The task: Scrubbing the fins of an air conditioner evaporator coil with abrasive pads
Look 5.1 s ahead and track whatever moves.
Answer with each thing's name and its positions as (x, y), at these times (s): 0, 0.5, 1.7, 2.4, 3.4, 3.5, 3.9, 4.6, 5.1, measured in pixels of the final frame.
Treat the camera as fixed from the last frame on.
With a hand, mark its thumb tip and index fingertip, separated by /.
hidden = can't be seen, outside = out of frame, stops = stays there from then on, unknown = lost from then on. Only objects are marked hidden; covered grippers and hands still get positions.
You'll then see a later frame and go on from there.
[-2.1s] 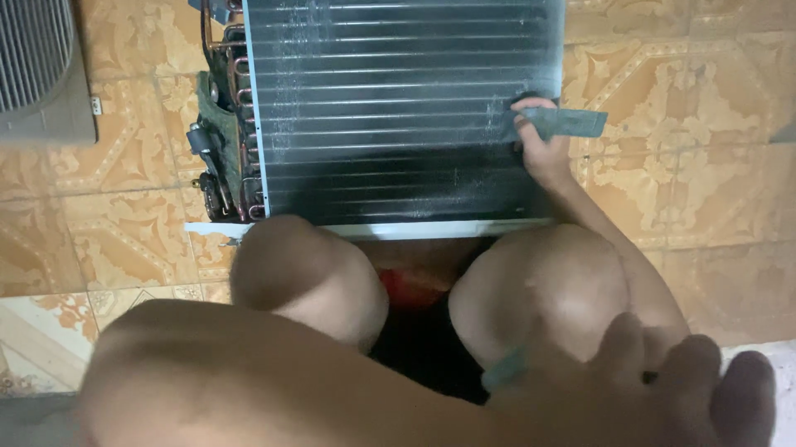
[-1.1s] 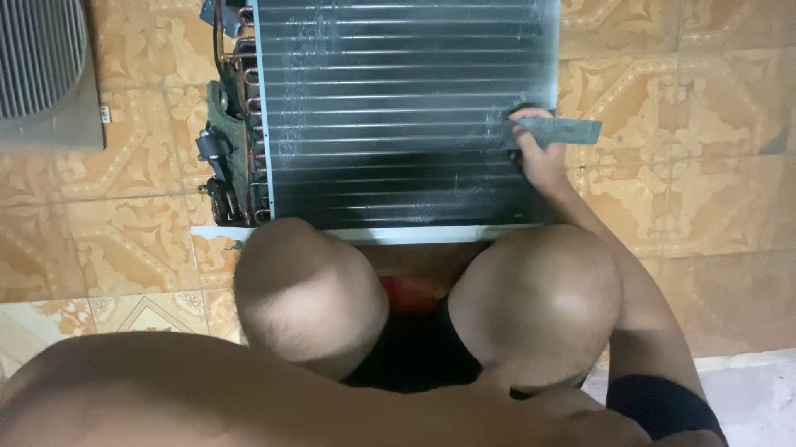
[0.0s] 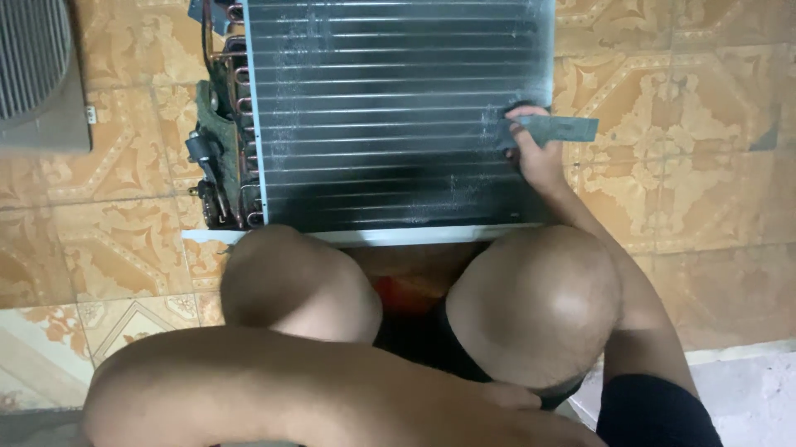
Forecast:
long grey-green abrasive strip: (552, 128) (554, 133) (546, 91) (507, 93) (514, 85) (514, 86) (517, 81) (517, 85) (535, 80)
grey abrasive strip with white stripe: hidden (451, 293) (333, 121) (379, 137) (383, 155) (384, 158) (379, 150) (371, 143) (418, 112)
left hand: (521, 375)/(569, 379) (490, 270)/(543, 308) (349, 148)/(357, 128) (376, 148)/(375, 123) (384, 166)/(390, 142) (387, 164)/(392, 142) (386, 162)/(390, 147) (386, 151)/(389, 134) (423, 126)/(428, 104)
right hand: (516, 126)/(511, 117) (524, 133)/(519, 117) (531, 113)/(534, 123) (492, 107)/(489, 89) (497, 100)/(490, 65) (489, 97)/(482, 72) (494, 99)/(491, 69) (493, 107)/(488, 79) (497, 109)/(502, 65)

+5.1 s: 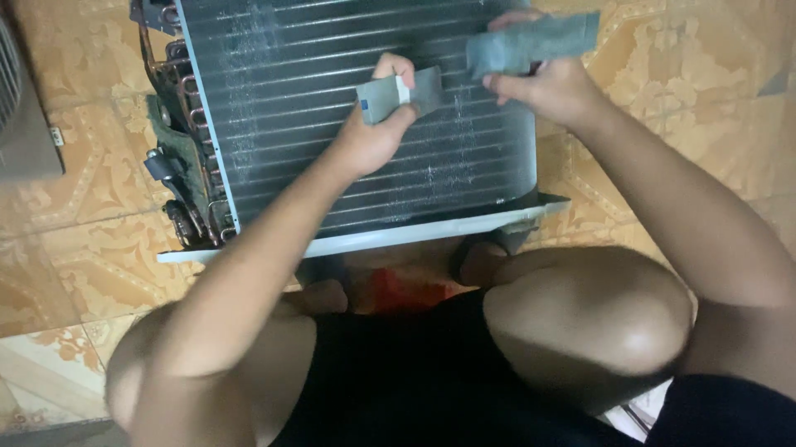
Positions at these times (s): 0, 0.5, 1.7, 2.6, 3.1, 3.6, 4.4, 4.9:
long grey-green abrasive strip: (532, 42) (530, 69) (526, 74) (518, 78) (520, 78) (520, 82) stops
grey abrasive strip with white stripe: (400, 93) (430, 85) (436, 98) (435, 105) stops
left hand: (408, 108)/(410, 83) (433, 90)/(441, 76) (441, 106)/(447, 85) (446, 108)/(450, 75) stops
right hand: (491, 80)/(494, 27) (496, 75)/(505, 44) (496, 82)/(503, 54) (490, 87)/(493, 57) (489, 83)/(494, 57) (489, 87)/(494, 61) stops

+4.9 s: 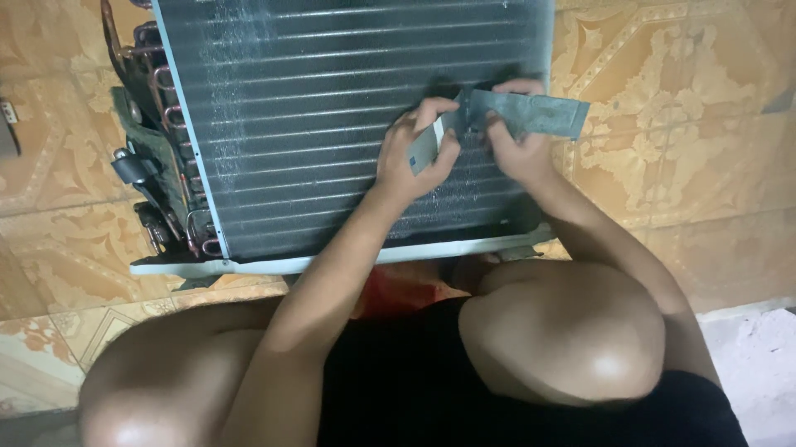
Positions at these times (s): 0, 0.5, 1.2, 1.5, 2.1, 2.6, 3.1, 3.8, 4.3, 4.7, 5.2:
right hand: (495, 117)/(501, 90) (496, 113)/(500, 87) (494, 111)/(497, 88) (489, 110)/(495, 89) (487, 111)/(487, 86) (494, 114)/(501, 74) (492, 112)/(497, 73) (490, 120)/(494, 79) (485, 119)/(493, 83) stops

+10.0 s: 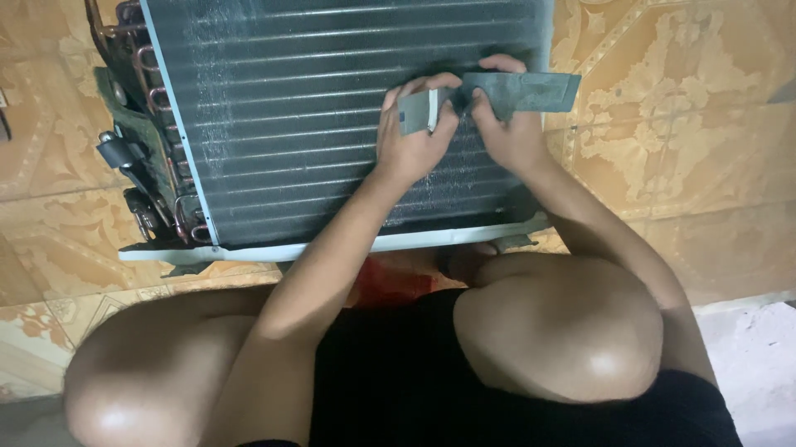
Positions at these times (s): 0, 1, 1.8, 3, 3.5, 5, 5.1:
long grey-green abrasive strip: (520, 92) (520, 97) (521, 104) (521, 106) (517, 111) stops
grey abrasive strip with white stripe: (428, 109) (430, 108) (426, 114) (428, 113) (430, 112) (429, 126) (428, 128)
right hand: (480, 97)/(485, 64) (480, 98)/(484, 72) (484, 111)/(491, 81) (481, 113)/(490, 84) (474, 111)/(485, 91) stops

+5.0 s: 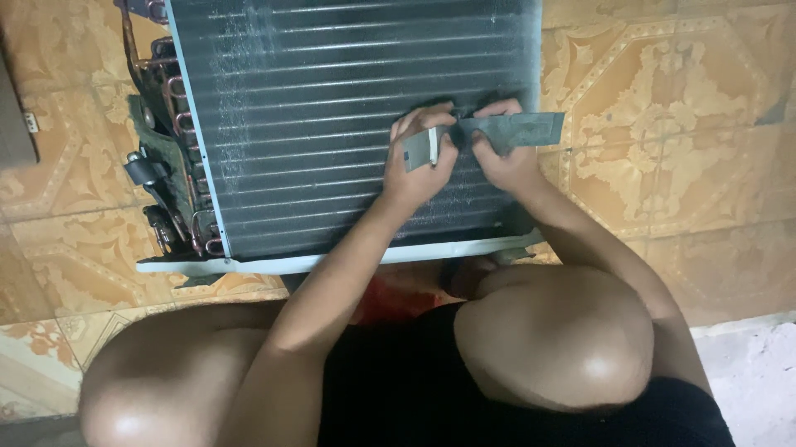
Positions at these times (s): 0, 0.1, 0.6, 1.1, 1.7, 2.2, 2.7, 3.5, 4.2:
left hand: (449, 133)/(455, 119) (449, 132)/(457, 118) (449, 134)/(455, 120) (446, 135)/(452, 124) (445, 131)/(450, 119) (464, 143)/(460, 117) (447, 135)/(454, 121) (443, 141)/(452, 123) (442, 135)/(451, 117)
right hand: (475, 135)/(479, 120) (476, 133)/(480, 118) (478, 135)/(480, 119) (474, 134)/(480, 119) (467, 131)/(475, 115) (465, 146)/(476, 120) (487, 134)/(472, 116) stops

